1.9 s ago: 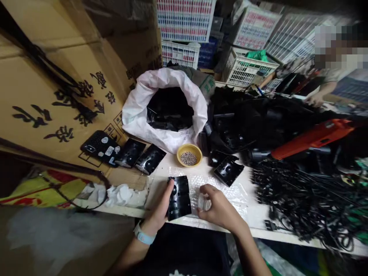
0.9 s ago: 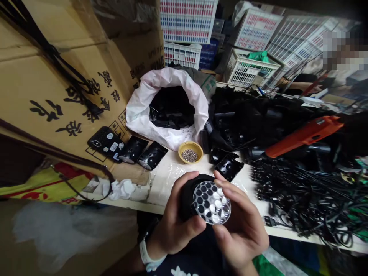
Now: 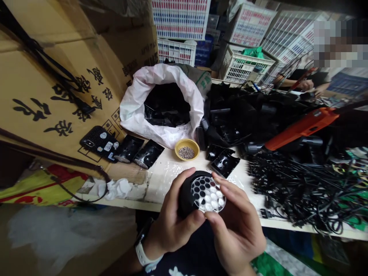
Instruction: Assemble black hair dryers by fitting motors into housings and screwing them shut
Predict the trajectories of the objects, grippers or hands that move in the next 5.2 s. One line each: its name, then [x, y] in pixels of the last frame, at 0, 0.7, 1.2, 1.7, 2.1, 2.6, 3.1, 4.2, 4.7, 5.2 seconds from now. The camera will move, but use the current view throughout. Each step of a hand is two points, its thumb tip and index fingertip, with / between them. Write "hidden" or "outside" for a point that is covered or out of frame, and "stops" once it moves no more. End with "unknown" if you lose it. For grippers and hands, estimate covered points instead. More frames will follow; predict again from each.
black half-shell housing: [193, 193] [193, 194] [191, 200] [187, 205] [125, 145] [144, 146] stops
clear honeycomb disc: [208, 195] [207, 196] [195, 201] [187, 203] [122, 145] hidden hidden hidden hidden hidden
black half-shell housing: [225, 163] [225, 163] [225, 163] [225, 163] [225, 163] [225, 162] [176, 190] [165, 192] [195, 191] [195, 192]
clear honeycomb disc: hidden hidden hidden hidden hidden hidden hidden hidden [212, 177] [242, 175]
left hand: [198, 212]/[190, 171] [194, 208]/[187, 170] [187, 222]/[194, 179] [180, 214]/[188, 186] [131, 145]/[118, 143] [150, 154]/[142, 146] [171, 181]/[181, 183] [164, 183]/[166, 187] [196, 181]/[195, 189] [195, 189]/[197, 181]
right hand: [208, 212]/[224, 191] [207, 210]/[221, 193] [199, 218]/[210, 173] [185, 219]/[183, 183] [184, 187]/[194, 163] [223, 172]/[220, 171] [202, 205]/[196, 202] [202, 184]/[200, 175] [207, 181]/[208, 173] [251, 179]/[245, 161]

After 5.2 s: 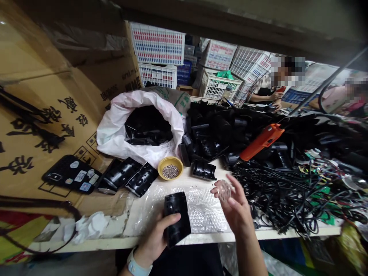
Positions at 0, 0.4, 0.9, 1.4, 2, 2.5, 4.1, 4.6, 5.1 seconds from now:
black half-shell housing: [177, 218] [171, 216] [170, 213] [176, 215] [172, 219] [121, 170] [131, 171] stops
clear honeycomb disc: [223, 191] [184, 214] [185, 212] [184, 209] [176, 213] [119, 173] [132, 179] stops
black half-shell housing: [204, 170] [204, 170] [204, 170] [204, 170] [204, 170] [203, 171] [176, 217] hidden hidden
left hand: [179, 213]/[182, 203] [169, 225]/[174, 195] [173, 227]/[169, 193] [171, 216]/[177, 193] [169, 227]/[170, 195] [131, 169]/[116, 157] [170, 206]/[179, 205] unknown
right hand: [230, 195]/[224, 176] [182, 231]/[197, 205] [181, 232]/[195, 210] [190, 222]/[195, 217] [177, 225]/[179, 192] [204, 184]/[203, 176] [198, 229]/[192, 214] [199, 223]/[197, 202] [220, 222]/[224, 200]

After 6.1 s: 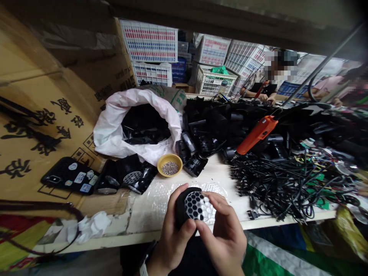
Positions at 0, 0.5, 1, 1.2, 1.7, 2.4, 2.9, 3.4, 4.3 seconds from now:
black half-shell housing: [187, 207] [196, 209] [206, 212] [198, 223] [173, 196] [153, 156] stops
clear honeycomb disc: [198, 207] [205, 208] [212, 210] [203, 224] [178, 193] [150, 160] stops
black half-shell housing: [195, 164] [195, 164] [195, 164] [195, 164] [195, 164] [195, 164] [199, 163] [202, 185] [197, 168]

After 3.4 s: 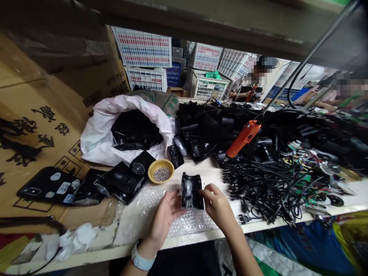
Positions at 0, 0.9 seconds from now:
black half-shell housing: [192, 192] [188, 174]
left hand: [169, 191]/[181, 190] [171, 203]/[171, 202]
right hand: [206, 195]/[196, 193] [209, 147]/[214, 142]

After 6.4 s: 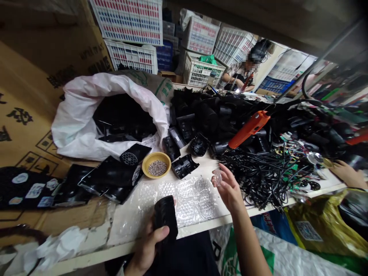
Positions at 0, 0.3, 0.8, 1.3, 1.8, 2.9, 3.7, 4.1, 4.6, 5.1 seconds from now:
black half-shell housing: [166, 219] [169, 220] [165, 220] [165, 228] [177, 240] [170, 253] outside [176, 236] [178, 152] [183, 160]
clear honeycomb disc: [217, 178] [195, 207] [180, 223] [180, 222] [184, 241] [186, 253] outside [182, 235] [178, 153] [180, 161]
left hand: [166, 223]/[169, 203] [163, 228]/[167, 193] [168, 249]/[164, 191] [179, 252]/[168, 197] outside/[187, 214] outside/[177, 212] outside/[181, 225] [192, 267]/[185, 203] [184, 154]/[181, 145] [187, 168]/[184, 152]
right hand: [221, 179]/[218, 165] [197, 223]/[203, 195] [178, 254]/[189, 211] [184, 246]/[191, 201] [193, 275]/[184, 205] [205, 268]/[188, 260] outside/[185, 211] [191, 253]/[186, 195] [203, 162]/[205, 151] [214, 142]/[219, 140]

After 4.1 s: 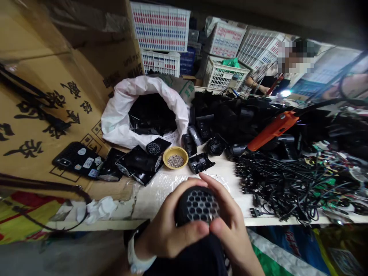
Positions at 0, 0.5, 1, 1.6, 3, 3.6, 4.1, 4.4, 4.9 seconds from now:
black half-shell housing: [195, 209] [196, 147] [200, 155] [201, 158] stops
clear honeycomb disc: [201, 208] [197, 147] [198, 154] [200, 164] stops
black half-shell housing: hidden hidden hidden [244, 140] [193, 200] [194, 201] [197, 204] [200, 202] [204, 203]
clear honeycomb disc: hidden hidden hidden hidden hidden [225, 197] [260, 202] [246, 204] [221, 208]
left hand: [210, 228]/[205, 182] [202, 149]/[200, 140] [204, 162]/[203, 147] [200, 166]/[198, 154] [198, 193]/[199, 194] [200, 194]/[200, 194] [201, 199]/[200, 196] [199, 198]/[192, 177] [212, 232]/[204, 178]
right hand: [210, 219]/[206, 177] [220, 160]/[221, 150] [232, 142]/[238, 141] [238, 135]/[246, 131] [219, 204]/[219, 191] [222, 204]/[223, 186] [272, 201]/[254, 189] [256, 216]/[257, 197] [223, 226]/[240, 199]

